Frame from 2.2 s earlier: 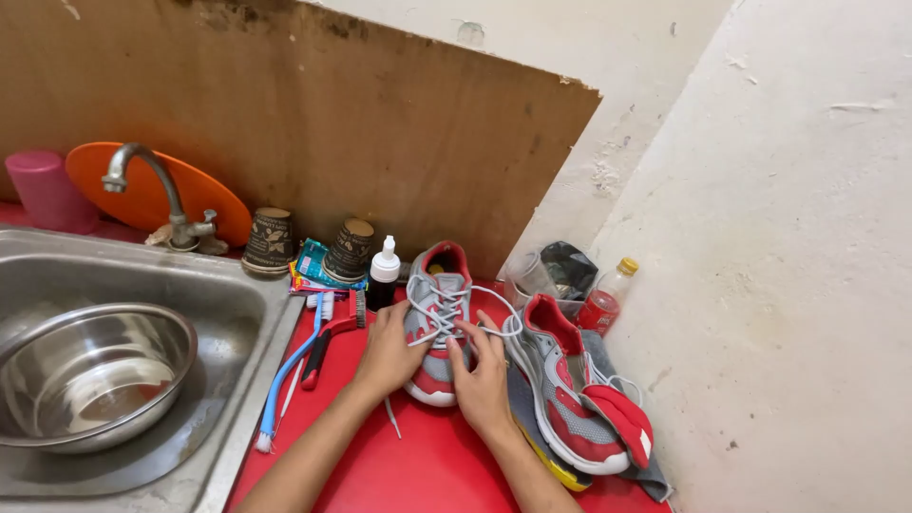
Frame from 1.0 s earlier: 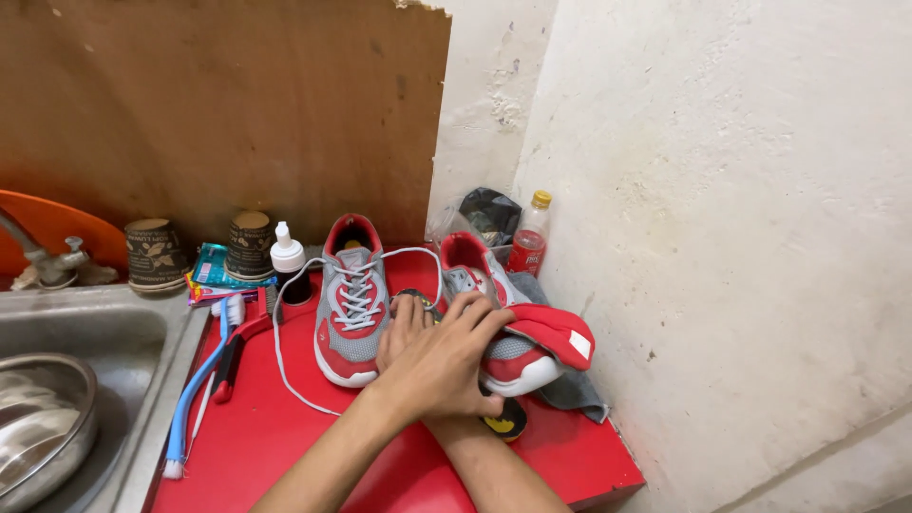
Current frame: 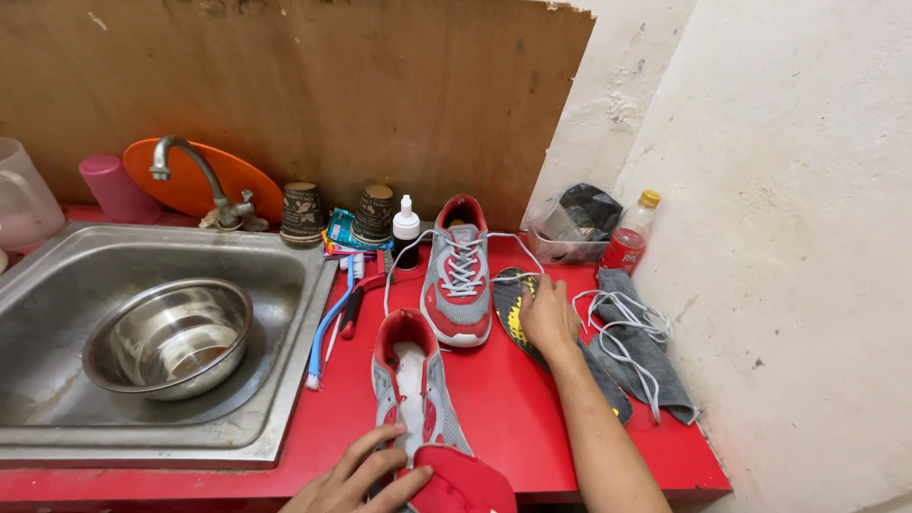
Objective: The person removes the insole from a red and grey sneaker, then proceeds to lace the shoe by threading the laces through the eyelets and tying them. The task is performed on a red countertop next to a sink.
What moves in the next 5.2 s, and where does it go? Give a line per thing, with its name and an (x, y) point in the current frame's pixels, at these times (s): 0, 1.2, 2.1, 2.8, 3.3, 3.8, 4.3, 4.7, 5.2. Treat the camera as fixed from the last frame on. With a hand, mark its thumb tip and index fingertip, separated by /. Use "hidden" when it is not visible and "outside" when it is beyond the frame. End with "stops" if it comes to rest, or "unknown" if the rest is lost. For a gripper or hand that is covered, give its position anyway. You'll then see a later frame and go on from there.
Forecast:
unlaced red and grey sneaker: (420, 413) (395, 392) (430, 400) stops
black and yellow insole: (549, 339) (598, 304) (565, 345) (463, 268) (452, 251) (498, 266) (431, 358) (503, 314) (540, 278)
left hand: (400, 485)/(428, 464) (346, 402)/(361, 381) (397, 349)/(411, 354) (426, 269)/(435, 276) (386, 265)/(399, 262) (402, 278)/(410, 262) (418, 294)/(429, 289) (408, 291)/(411, 310) (433, 293)/(439, 309)
right hand: (525, 290)/(541, 281) (616, 269)/(609, 247) (500, 286)/(509, 303) (466, 300)/(489, 243) (515, 279)/(537, 227) (514, 284)/(590, 211) (476, 364)/(474, 265) (472, 332)/(458, 254) (489, 332)/(497, 238)

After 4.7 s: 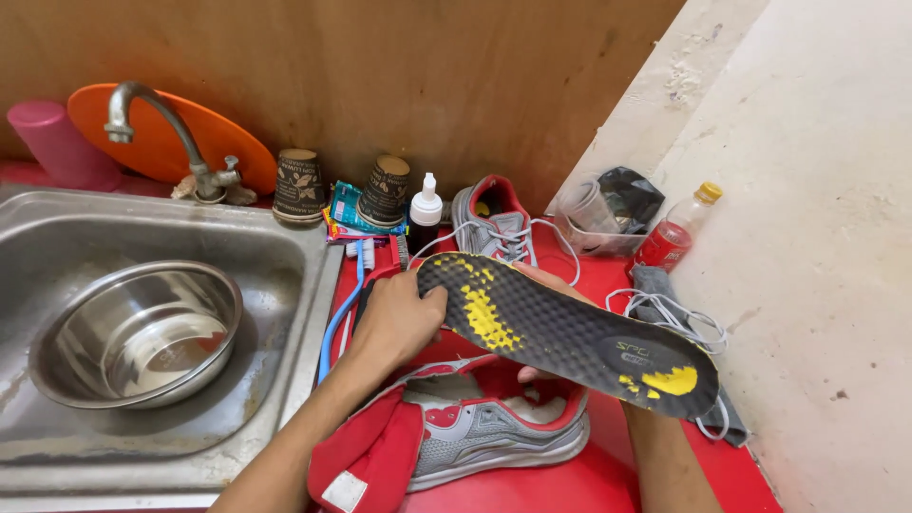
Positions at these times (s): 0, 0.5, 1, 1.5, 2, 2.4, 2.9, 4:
unlaced red and grey sneaker: (459, 427) (459, 427) (457, 419) (452, 384) (462, 333) (447, 348) (457, 352) (459, 362)
black and yellow insole: (564, 333) (626, 301) (639, 280) (602, 256) (649, 242) (651, 249) (654, 278) (632, 294)
left hand: (436, 292)/(437, 314) (473, 300)/(476, 318) (486, 352)/(519, 323) (474, 315)/(502, 280) (453, 269)/(477, 236) (463, 284)/(452, 247) (469, 257)/(453, 260) (487, 265)/(470, 275)
right hand: (525, 354)/(505, 254) (552, 359)/(555, 237) (594, 362)/(551, 275) (579, 319)/(579, 280) (580, 293)/(577, 270) (565, 283)/(574, 257) (555, 291)/(577, 260) (536, 304)/(536, 329)

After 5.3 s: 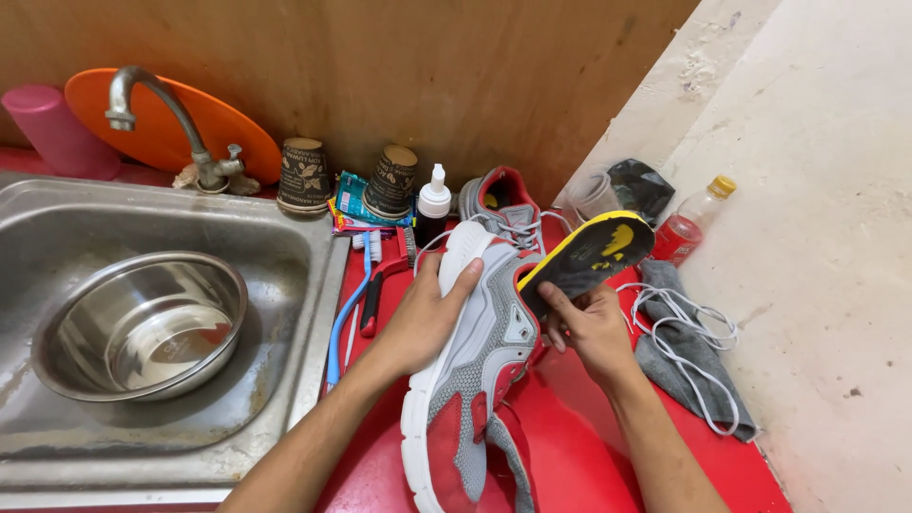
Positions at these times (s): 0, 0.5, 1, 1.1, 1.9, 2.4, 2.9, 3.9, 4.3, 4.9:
black and yellow insole: (581, 259) (579, 293) (579, 294) (580, 295) (582, 288) (569, 291) (546, 297) (554, 296) hidden hidden
left hand: (482, 257)/(460, 267) (457, 251)/(468, 268) (467, 253)/(478, 271) (459, 263)/(468, 280) (466, 259)/(476, 277) (473, 257)/(480, 267) (471, 259)/(479, 273) (474, 267)/(484, 274) (486, 266)/(495, 275) (467, 268)/(470, 289)
right hand: (547, 288)/(542, 304) (513, 331)/(533, 370) (507, 331)/(492, 331) (514, 331)/(516, 348) (547, 308)/(551, 316) (550, 298)/(555, 306) (516, 309)/(524, 290) (530, 304)/(542, 251) (543, 310)/(538, 256) (494, 354)/(494, 330)

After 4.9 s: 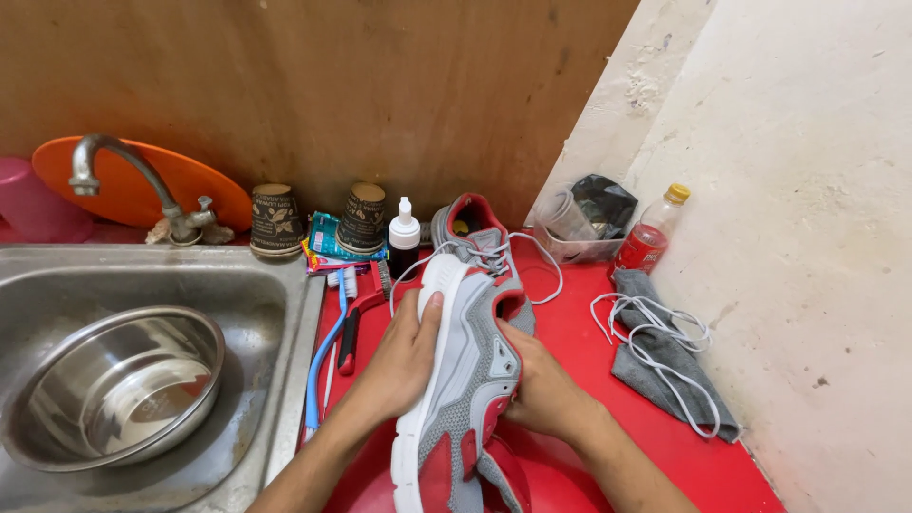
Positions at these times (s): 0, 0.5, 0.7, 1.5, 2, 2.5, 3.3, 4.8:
unlaced red and grey sneaker: (459, 385) (459, 380) (459, 382) (460, 386) (455, 385) (457, 380) (445, 370) (441, 343)
left hand: (435, 297)/(443, 317) (436, 299)/(450, 307) (437, 299)/(450, 309) (443, 302)/(453, 318) (434, 300)/(444, 316) (438, 302)/(453, 315) (409, 278)/(406, 270) (376, 269)/(423, 247)
right hand: (469, 380)/(467, 356) (464, 383)/(455, 340) (466, 374)/(462, 351) (469, 369)/(488, 367) (476, 372)/(481, 367) (456, 389)/(469, 301) (487, 349)/(470, 337) (498, 391)/(492, 328)

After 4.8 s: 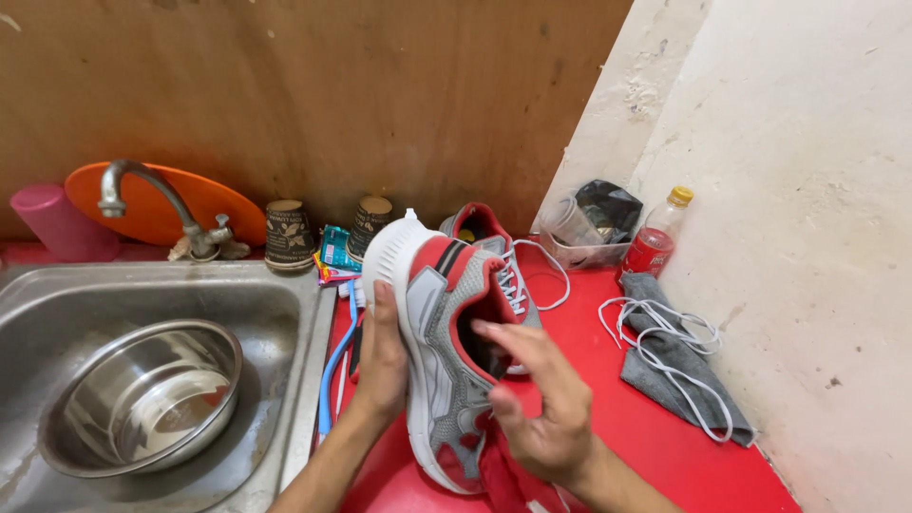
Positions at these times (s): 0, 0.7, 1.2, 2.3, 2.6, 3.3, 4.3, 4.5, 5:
unlaced red and grey sneaker: (445, 349) (432, 344) (427, 337) (438, 343) (434, 339) (431, 340) (417, 335) (419, 338) (383, 331)
left hand: (379, 279)/(426, 257) (372, 293)/(404, 245) (359, 278)/(395, 243) (377, 287)/(396, 244) (377, 288)/(398, 239) (356, 291)/(402, 255) (338, 335)/(390, 283) (333, 322)/(376, 265) (312, 292)/(359, 230)
right hand: (496, 394)/(490, 333) (422, 502)/(436, 448) (420, 433)/(429, 386) (412, 392)/(411, 379) (425, 400)/(422, 390) (433, 387)/(424, 381) (453, 415)/(436, 402) (434, 405)/(422, 383) (401, 356)/(378, 292)

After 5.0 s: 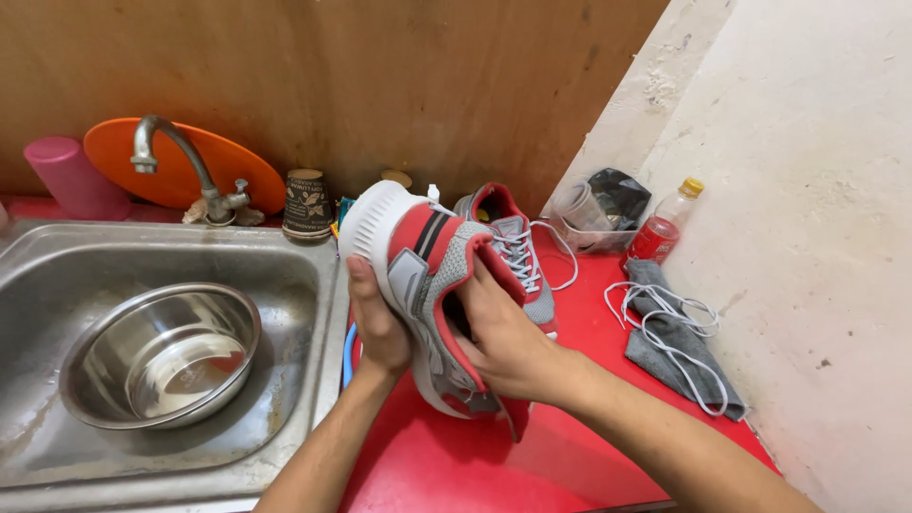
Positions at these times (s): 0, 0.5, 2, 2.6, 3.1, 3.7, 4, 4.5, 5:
unlaced red and grey sneaker: (425, 296) (417, 295) (437, 315) (438, 309) (418, 299) (438, 354) (438, 394) (458, 383) (466, 367)
black and yellow insole: hidden (454, 299) hidden hidden hidden (439, 279) (463, 350) stops
loose white shoelace: (667, 325) (667, 325) (667, 325) (667, 325) (667, 325) (667, 325) (667, 325) (635, 308) (580, 297)
left hand: (363, 254)/(401, 199) (333, 237)/(383, 211) (362, 285)/(421, 260) (364, 273)/(424, 262) (327, 244)/(397, 209) (386, 230)/(430, 225) (418, 245)/(438, 253) (468, 293)/(475, 259) (447, 289)/(475, 264)
right hand: (438, 321)/(417, 260) (474, 368)/(455, 373) (428, 416)/(441, 408) (432, 397)/(436, 386) (400, 384)/(414, 306) (388, 375)/(416, 312) (425, 383)/(435, 361) (652, 316)/(669, 305) (578, 281)/(572, 279)

